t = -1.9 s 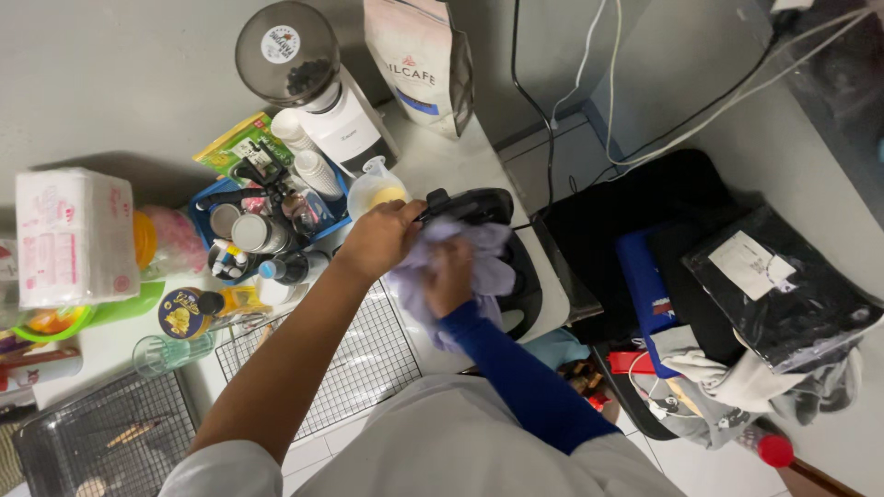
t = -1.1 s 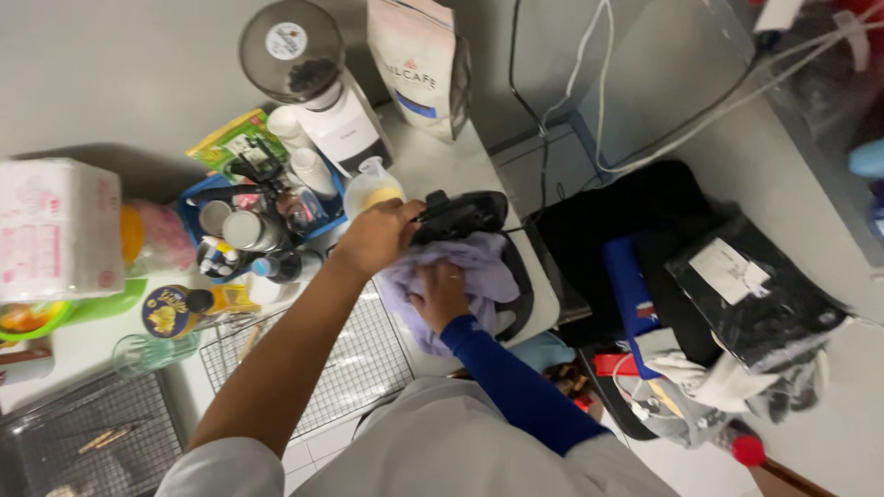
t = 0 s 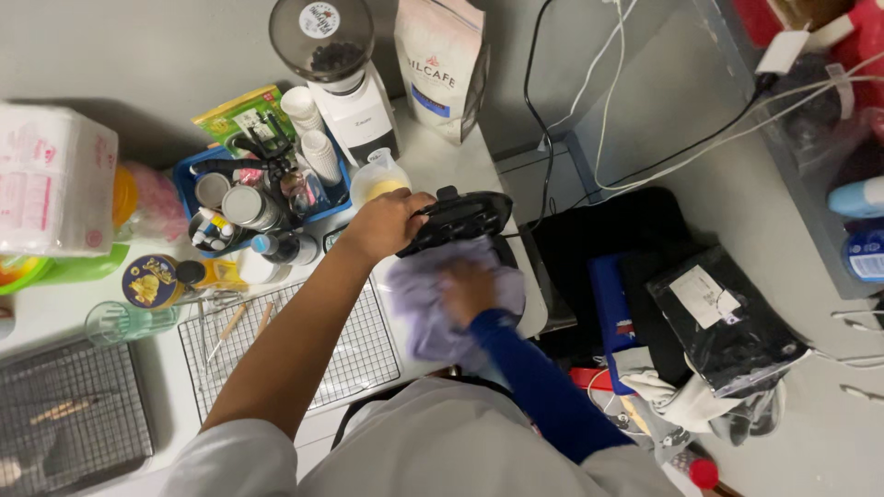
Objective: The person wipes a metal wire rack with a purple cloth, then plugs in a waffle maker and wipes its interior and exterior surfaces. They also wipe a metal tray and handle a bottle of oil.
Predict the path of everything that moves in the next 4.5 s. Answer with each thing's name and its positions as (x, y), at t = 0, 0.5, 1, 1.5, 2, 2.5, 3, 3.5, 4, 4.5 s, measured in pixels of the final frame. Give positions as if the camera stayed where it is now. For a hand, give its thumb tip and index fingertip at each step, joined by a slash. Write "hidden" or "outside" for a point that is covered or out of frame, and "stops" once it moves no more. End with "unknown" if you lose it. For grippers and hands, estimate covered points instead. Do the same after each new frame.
purple cloth: (453, 301) (444, 301) (495, 286) (454, 316) (486, 294) (490, 311) (503, 287) (422, 358) (337, 374) (309, 365)
left hand: (424, 218)/(432, 200) (423, 217)/(431, 200) (423, 220)/(432, 203) (426, 219)/(434, 201) (424, 222)/(433, 205) (424, 222)/(431, 204) (428, 219)/(433, 201) (389, 366)/(359, 319) (328, 387)/(322, 362) (252, 345)/(197, 317)
right hand: (447, 286)/(443, 272) (422, 324)/(421, 298) (492, 284)/(496, 259) (447, 345)/(444, 337) (438, 289)/(435, 269) (487, 335)/(479, 327) (505, 277)/(505, 260) (430, 336)/(413, 328) (378, 334)/(375, 312) (377, 358)/(369, 333)

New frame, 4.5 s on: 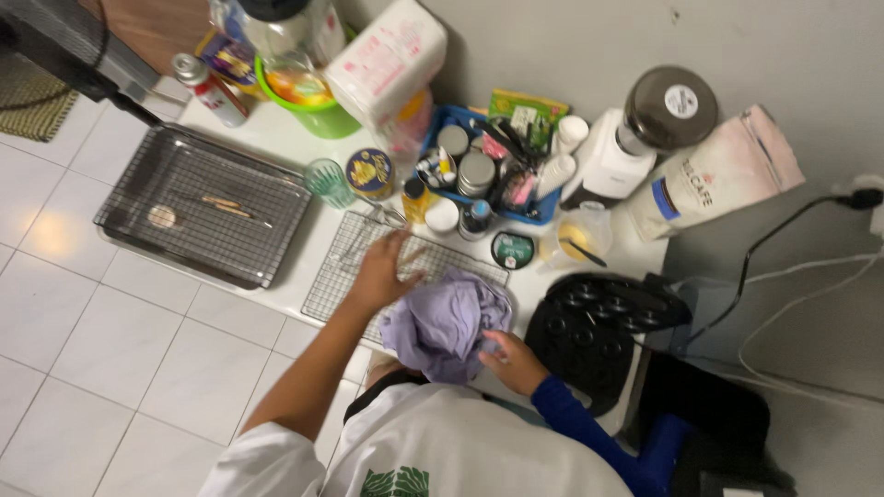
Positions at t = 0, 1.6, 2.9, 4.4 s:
white and pink tissue pack: (387, 62) (308, 80) (397, 62) (397, 62)
white tissue sheet: hidden (586, 127) (444, 242) (483, 292)
left hand: (423, 275)/(407, 225) (268, 124)/(317, 122) (401, 230)/(435, 214) (453, 296)/(477, 248)
right hand: (483, 359)/(487, 333) (647, 165)/(683, 159) (457, 248)/(450, 239) (502, 297)/(486, 276)

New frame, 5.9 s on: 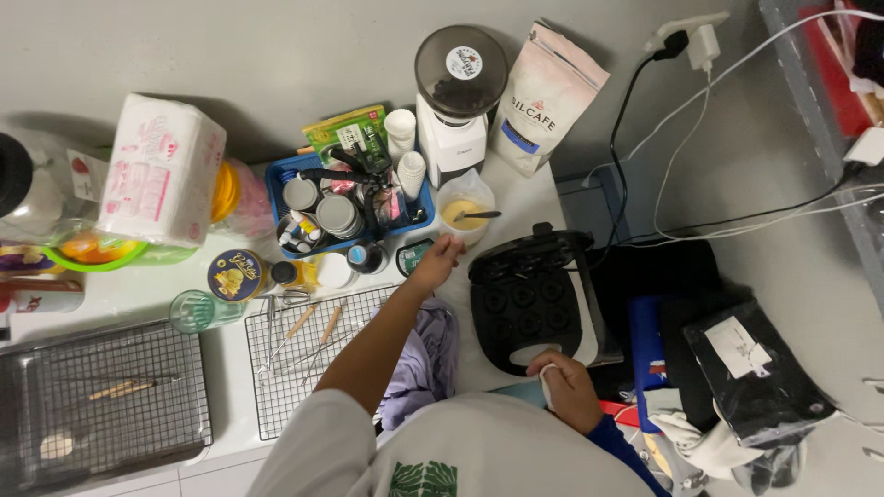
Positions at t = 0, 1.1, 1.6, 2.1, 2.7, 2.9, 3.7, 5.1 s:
white tissue sheet: (548, 384) hidden (332, 443) (363, 418) (361, 484) outside (308, 426) hidden
clear plastic batter jug: (466, 208) (227, 398) (170, 427) (210, 424) (246, 398) (247, 392) (254, 412) (288, 427)
black-handled spatula: (477, 215) (359, 357) (356, 331) (373, 343) (368, 366) (350, 395) (282, 389) (313, 413)
left hand: (460, 239)/(465, 251) (242, 454)/(231, 435) (200, 468)/(189, 447) (248, 460)/(239, 442) (239, 420)/(253, 424) (240, 418)/(251, 429) (224, 414)/(250, 415) (302, 295)/(264, 275)
right hand: (549, 371)/(534, 376) (281, 483)/(259, 482) (305, 413)/(296, 391) (358, 371)/(348, 360) (363, 437)/(356, 409) (344, 490)/(341, 456) (272, 404)/(271, 393) (434, 391)/(425, 399)

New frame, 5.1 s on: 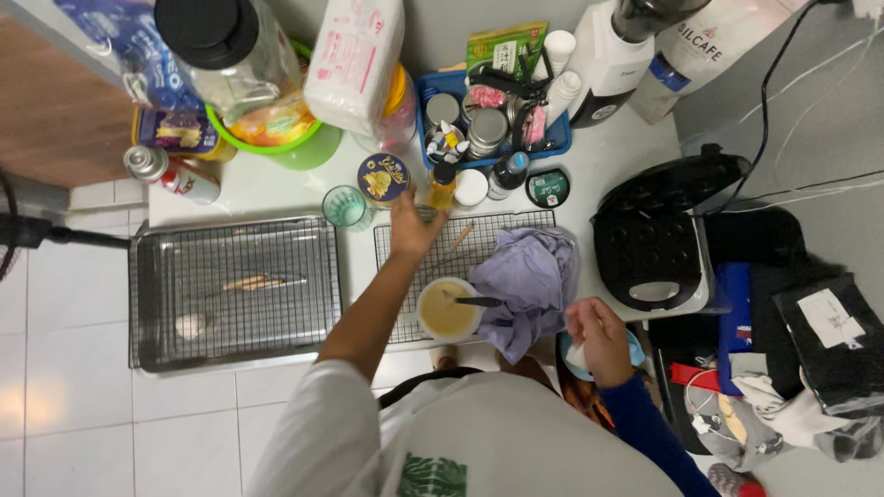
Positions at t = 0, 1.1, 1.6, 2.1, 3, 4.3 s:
white tissue sheet: hidden (472, 291) (492, 359) (579, 330) (602, 314) (598, 311)
small glass oil bottle: (441, 189) (421, 301) (425, 325) (416, 329) (419, 316) (419, 322)
black bottle cap: (443, 173) (459, 253) (464, 297) (531, 271) (557, 268) (551, 270)
left hand: (445, 211)/(413, 188) (437, 319)/(419, 271) (431, 361)/(428, 320) (420, 357)/(414, 317) (411, 343)/(411, 311) (410, 349)/(412, 316)
right hand: (583, 305)/(569, 314) (416, 302)/(454, 276) (463, 374)/(422, 342) (528, 335)/(521, 282) (560, 312)/(563, 269) (556, 311)/(561, 266)

